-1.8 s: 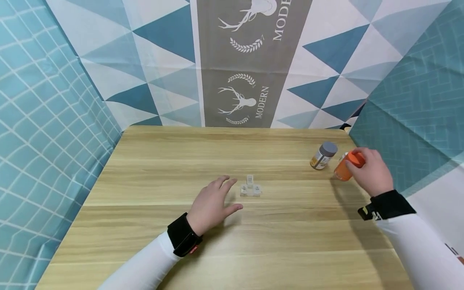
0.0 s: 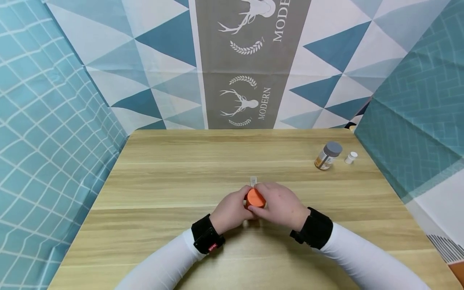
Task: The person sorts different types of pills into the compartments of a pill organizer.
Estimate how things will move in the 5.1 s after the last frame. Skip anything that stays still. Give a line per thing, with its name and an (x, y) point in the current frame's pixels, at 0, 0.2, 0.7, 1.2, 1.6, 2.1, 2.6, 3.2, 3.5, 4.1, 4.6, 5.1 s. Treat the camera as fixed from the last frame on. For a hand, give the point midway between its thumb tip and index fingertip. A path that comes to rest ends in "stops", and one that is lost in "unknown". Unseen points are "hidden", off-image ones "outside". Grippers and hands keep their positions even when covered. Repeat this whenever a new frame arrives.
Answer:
orange bottle cap: (256, 197) (256, 198) (258, 197) (260, 199) (258, 197) (258, 198) (257, 199) (257, 198) (257, 197) (256, 199) (255, 198) (276, 174)
right hand: (249, 204) (249, 200) (249, 200) (252, 200) (250, 203) (248, 198) (248, 202) (248, 201) (248, 202) (249, 202) (248, 204) (267, 177)

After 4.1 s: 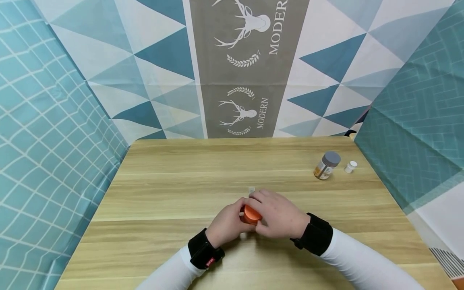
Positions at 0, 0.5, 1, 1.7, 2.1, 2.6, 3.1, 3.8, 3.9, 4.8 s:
orange pill bottle: (250, 218) (250, 214) (252, 215) (254, 215) (253, 215) (237, 199) (243, 198) (245, 197) (246, 197) (250, 197)
orange bottle cap: (252, 212) (252, 210) (273, 186) (290, 194) stops
clear plastic pill organizer: (252, 191) (252, 191) (252, 191) (252, 191) (252, 191) (252, 191) (260, 200) (261, 200) stops
left hand: (253, 216) (252, 219) (253, 220) (254, 221) (253, 219) (238, 202) (240, 199) stops
right hand: (245, 214) (245, 216) (264, 188) (285, 194) (286, 190) (260, 199) (253, 203) stops

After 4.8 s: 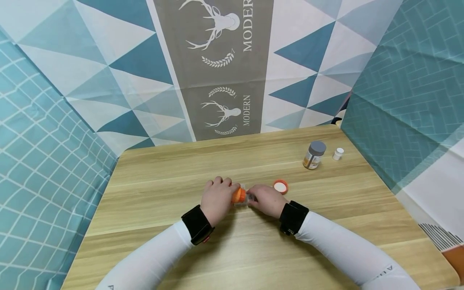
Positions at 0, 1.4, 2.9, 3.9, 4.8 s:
orange pill bottle: (238, 195) (231, 197) (239, 206) stops
orange bottle cap: (280, 187) (280, 187) (270, 191) (237, 198) (236, 200)
clear plastic pill organizer: (246, 198) (244, 198) (237, 188) stops
left hand: (230, 195) (227, 199) (237, 208) stops
right hand: (243, 201) (242, 200) (265, 193) (235, 208) (229, 201)

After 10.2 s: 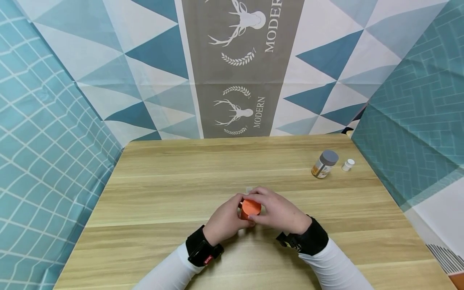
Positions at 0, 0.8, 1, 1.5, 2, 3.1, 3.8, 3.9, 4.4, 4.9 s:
orange pill bottle: (248, 213) (264, 218) (293, 211) (341, 184) (339, 169) stops
orange bottle cap: (251, 207) (270, 207) (301, 200) (350, 175) (348, 159) stops
clear plastic pill organizer: (249, 190) (249, 190) (249, 190) (249, 190) (249, 190) (252, 208) (241, 208) (241, 208) (240, 208) (246, 210)
left hand: (249, 214) (243, 214) (235, 212) (229, 211) (228, 211) (241, 210) stops
right hand: (244, 208) (262, 210) (293, 202) (343, 176) (343, 158) (252, 192) (244, 205) (244, 207) (246, 208) (254, 206)

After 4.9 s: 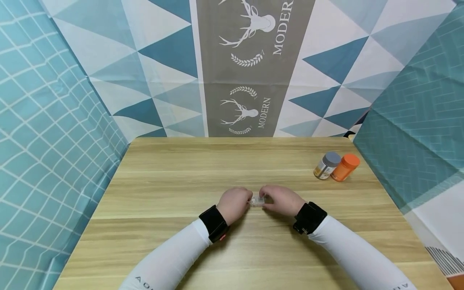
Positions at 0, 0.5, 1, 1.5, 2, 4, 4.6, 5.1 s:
left hand: (244, 206) (247, 205) (249, 205) (247, 204) (248, 203) (253, 197) stops
right hand: (258, 203) (256, 203) (256, 203) (255, 190) (256, 191) unknown

